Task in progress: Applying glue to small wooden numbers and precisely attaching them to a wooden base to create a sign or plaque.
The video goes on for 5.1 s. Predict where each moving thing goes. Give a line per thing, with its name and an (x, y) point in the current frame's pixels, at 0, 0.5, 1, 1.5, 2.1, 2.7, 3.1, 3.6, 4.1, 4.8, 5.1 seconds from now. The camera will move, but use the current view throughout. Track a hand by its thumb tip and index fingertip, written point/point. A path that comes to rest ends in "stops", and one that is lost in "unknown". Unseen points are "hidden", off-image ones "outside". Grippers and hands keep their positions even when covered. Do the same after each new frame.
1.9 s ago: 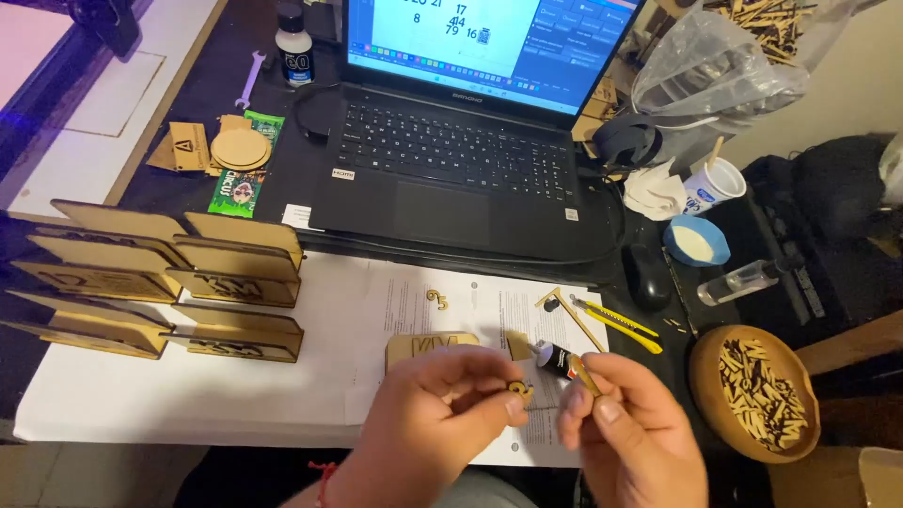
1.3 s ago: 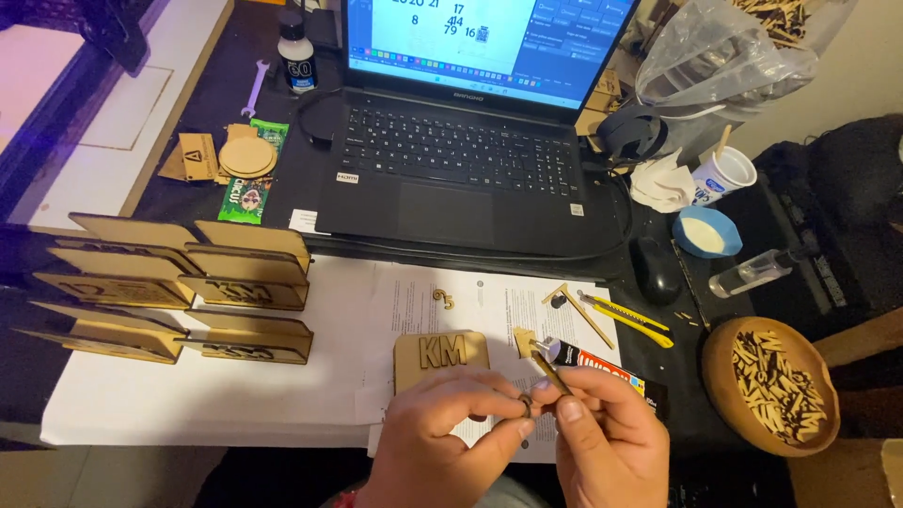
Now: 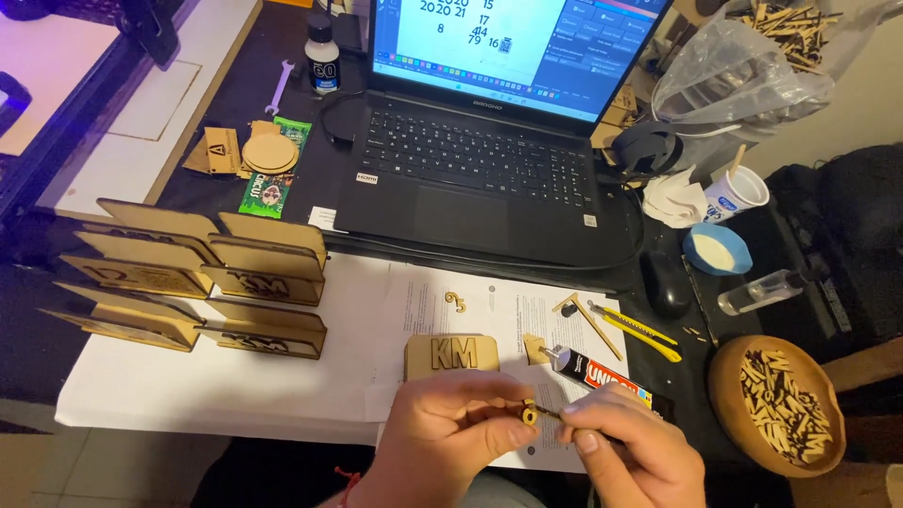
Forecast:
small wooden number 6: (529, 413) (527, 416) (533, 414) (531, 415) (525, 413) (522, 406) (518, 405) (426, 383) hidden hidden hidden
thin wooden glue stick: (553, 415) (551, 418) (552, 412) (556, 426) (547, 415) (541, 402) (582, 364) (552, 378) (535, 379) (538, 386) (536, 388)
left hand: (533, 433)/(528, 400) (533, 439)/(522, 400) (533, 437)/(529, 400) (530, 434)/(530, 401) (516, 431)/(516, 416) (513, 420)/(511, 416) (509, 420)/(505, 414) (414, 401)/(420, 366) (426, 394)/(431, 388) (445, 393)/(453, 384) (446, 395)/(458, 385)
right hand: (576, 432)/(562, 413) (573, 436)/(558, 420) (575, 430)/(560, 414) (581, 438)/(570, 425) (570, 427)/(556, 417) (565, 417)/(550, 407) (589, 397)/(594, 354) (565, 403)/(567, 375) (547, 401)/(543, 377) (552, 410)/(543, 390) (550, 411)/(542, 389)

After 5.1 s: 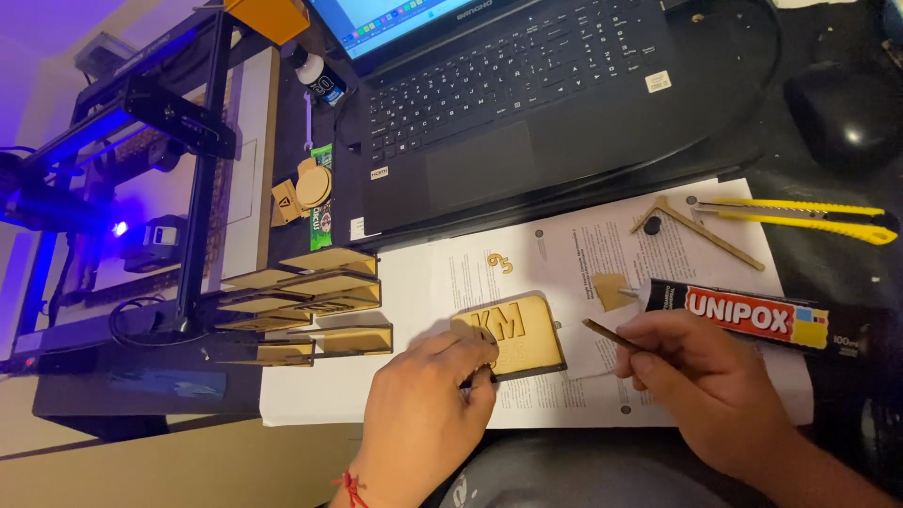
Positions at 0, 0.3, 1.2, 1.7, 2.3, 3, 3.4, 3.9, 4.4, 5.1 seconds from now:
small wooden number 6: hidden (490, 357) (490, 357) (483, 343) (487, 347) (487, 345) (480, 341) (482, 342) (485, 346) (478, 339)
wooden KM plaque stand: (514, 336) (514, 336) (514, 336) (510, 335) (518, 344) (526, 351) (514, 341) (504, 333) stops
left hand: (475, 376)/(493, 362) (465, 366)/(474, 353) (441, 357)/(448, 356) (473, 363)/(475, 347) (482, 359)/(476, 340) (481, 354)/(481, 338) (478, 351)/(474, 342) (486, 366)/(473, 336) (487, 361)/(479, 344) (480, 356)/(475, 341)
right hand: (638, 362)/(623, 337) (642, 363)/(627, 338) (650, 381)/(631, 340) (538, 361)/(547, 374) (557, 362)/(564, 374) (587, 381)/(580, 374) (557, 366)/(563, 374) (525, 350)/(546, 362) (520, 344)/(540, 362) (525, 344)/(548, 356)

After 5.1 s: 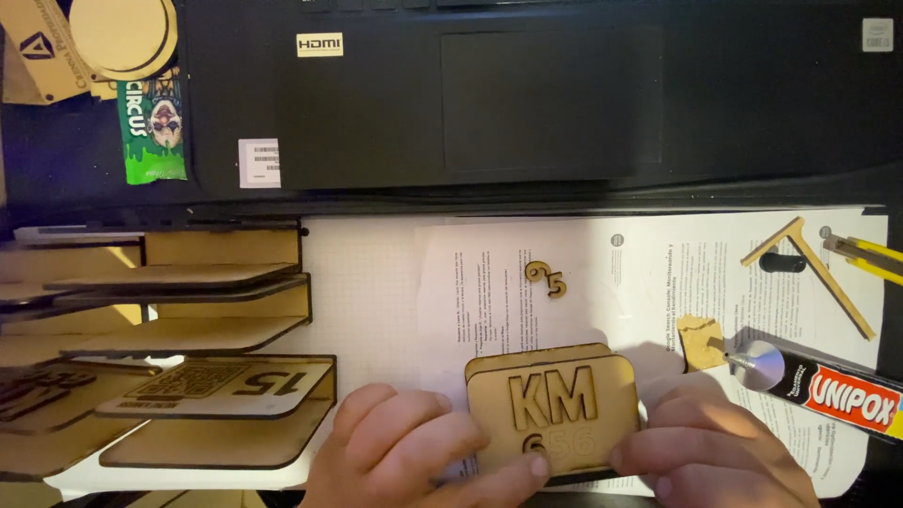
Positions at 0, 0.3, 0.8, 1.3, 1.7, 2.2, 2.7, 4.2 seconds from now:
thin wooden glue stick: hidden hidden hidden hidden hidden hidden (786, 345) (768, 360)
wooden KM plaque stand: (552, 412) (552, 414) (553, 412) (553, 412) (552, 414) (573, 459) stops
left hand: (527, 465)/(543, 464) (531, 465)/(541, 454) (528, 461)/(540, 452) (510, 476)/(518, 485) (518, 451)/(532, 469) (510, 338)/(539, 309) (537, 277)/(531, 276) (600, 359)/(617, 327)
right hand: (640, 485)/(663, 496) (640, 485)/(663, 499) (639, 489)/(665, 502) (638, 478)/(665, 490) (646, 494)/(668, 490) (793, 452)/(746, 465) (879, 385)/(810, 348) (854, 377)/(786, 356)

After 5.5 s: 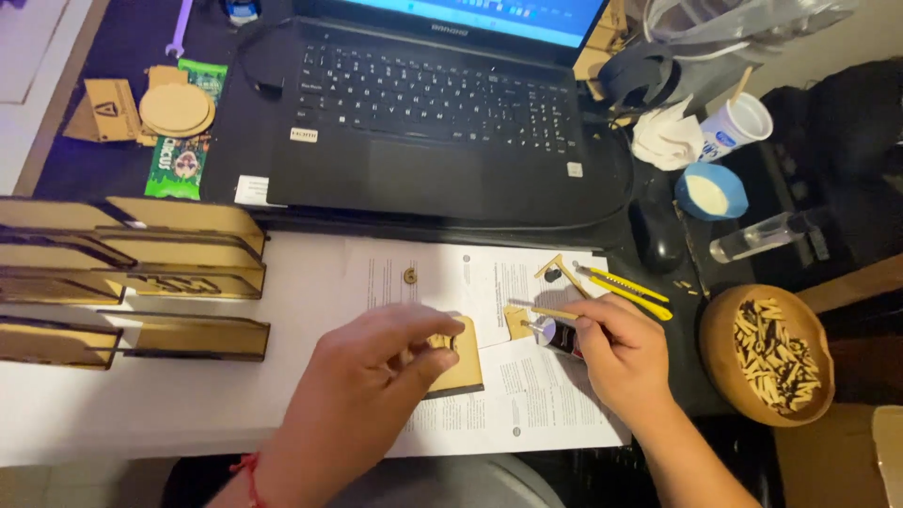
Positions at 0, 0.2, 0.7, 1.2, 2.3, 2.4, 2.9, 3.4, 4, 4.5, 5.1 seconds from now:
small wooden number 5: (439, 343) (467, 347) (517, 382) (520, 396) (519, 405) (521, 406) (516, 403) (513, 405) (505, 412) (506, 396) (504, 389)
thin wooden glue stick: (556, 313) (586, 317) (561, 392) (549, 406) (553, 422) (552, 427) (555, 409) (548, 403) (548, 402) (539, 400) (551, 393)
left hand: (447, 354)/(460, 330) (466, 363)/(477, 337) (512, 405)/(518, 372) (518, 424)/(519, 383) (510, 424)/(513, 390) (511, 421)/(514, 393) (509, 423)/(515, 388) (505, 429)/(513, 386) (497, 433)/(502, 401) (501, 416)/(507, 389) (499, 414)/(506, 383)
right hand: (586, 320)/(561, 314) (611, 323)/(595, 315) (580, 401)/(585, 385) (566, 411)/(565, 405) (591, 433)/(573, 417) (588, 435)/(570, 419) (587, 416)/(572, 405) (569, 410)/(553, 400) (574, 409)/(558, 402) (564, 407)/(550, 398) (582, 403)/(567, 394)

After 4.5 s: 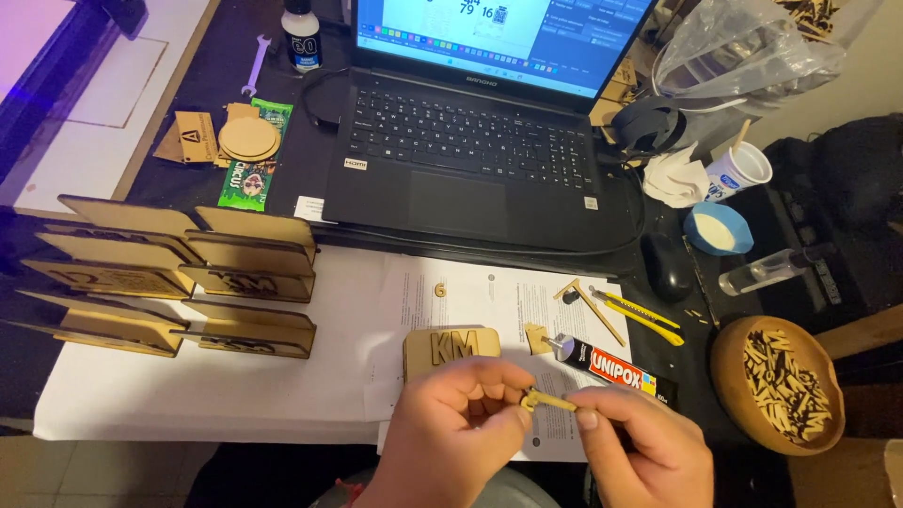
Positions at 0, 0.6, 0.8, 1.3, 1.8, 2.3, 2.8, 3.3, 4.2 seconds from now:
small wooden number 5: (529, 401) (528, 394) (529, 392) (525, 388) (520, 389) (532, 398) (538, 410) (537, 412) (536, 426)
thin wooden glue stick: (560, 404) (571, 399) (558, 386) (560, 387) (552, 396) (564, 399) (560, 424) (552, 429) (567, 432)
left hand: (526, 416)/(532, 392) (524, 413)/(530, 387) (525, 407)/(533, 387) (524, 404)/(531, 374) (509, 400)/(520, 372) (528, 414)/(540, 384) (524, 421)/(531, 391) (517, 421)/(528, 397) (529, 437)/(531, 408)
right hand: (584, 410)/(571, 402) (600, 408)/(585, 400) (580, 398)/(570, 389) (583, 399)/(569, 389) (581, 414)/(569, 399) (585, 410)/(572, 399) (585, 426)/(568, 423) (579, 434)/(563, 425) (592, 433)/(576, 432)

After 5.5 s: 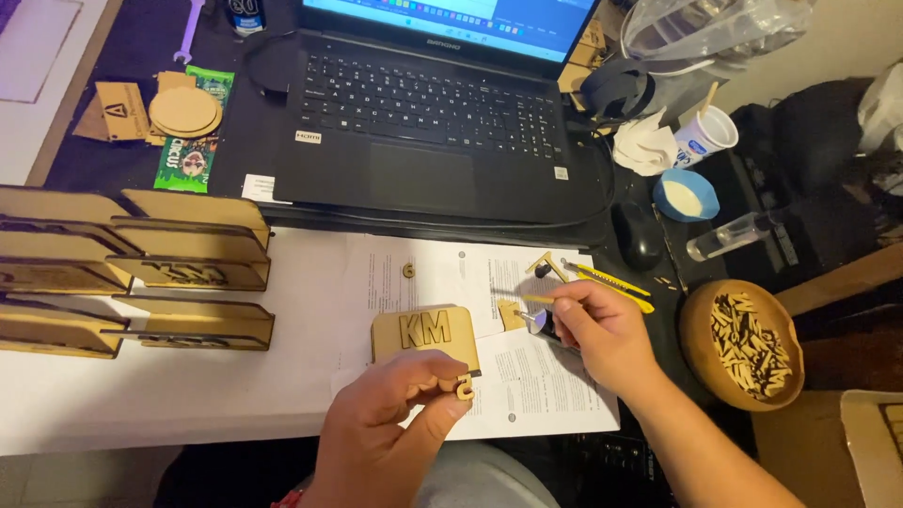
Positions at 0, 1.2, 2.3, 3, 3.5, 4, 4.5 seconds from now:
small wooden number 5: (464, 388) (469, 384) (490, 383) (492, 389) (494, 395) (489, 408) (485, 412)
thin wooden glue stick: (540, 299) (549, 319) (535, 393) (528, 378) (524, 387) (573, 419) (561, 424)
left hand: (456, 403)/(464, 377) (465, 404)/(466, 373) (484, 402)/(489, 367) (489, 406)/(493, 371) (488, 415)/(489, 379) (482, 426)/(487, 392) (487, 428)/(498, 397)
right hand: (561, 302)/(549, 304) (568, 309)/(550, 323) (564, 406)/(534, 388) (556, 393)/(537, 371) (560, 403)/(535, 382) (584, 427)/(588, 413) (569, 430)/(575, 416)

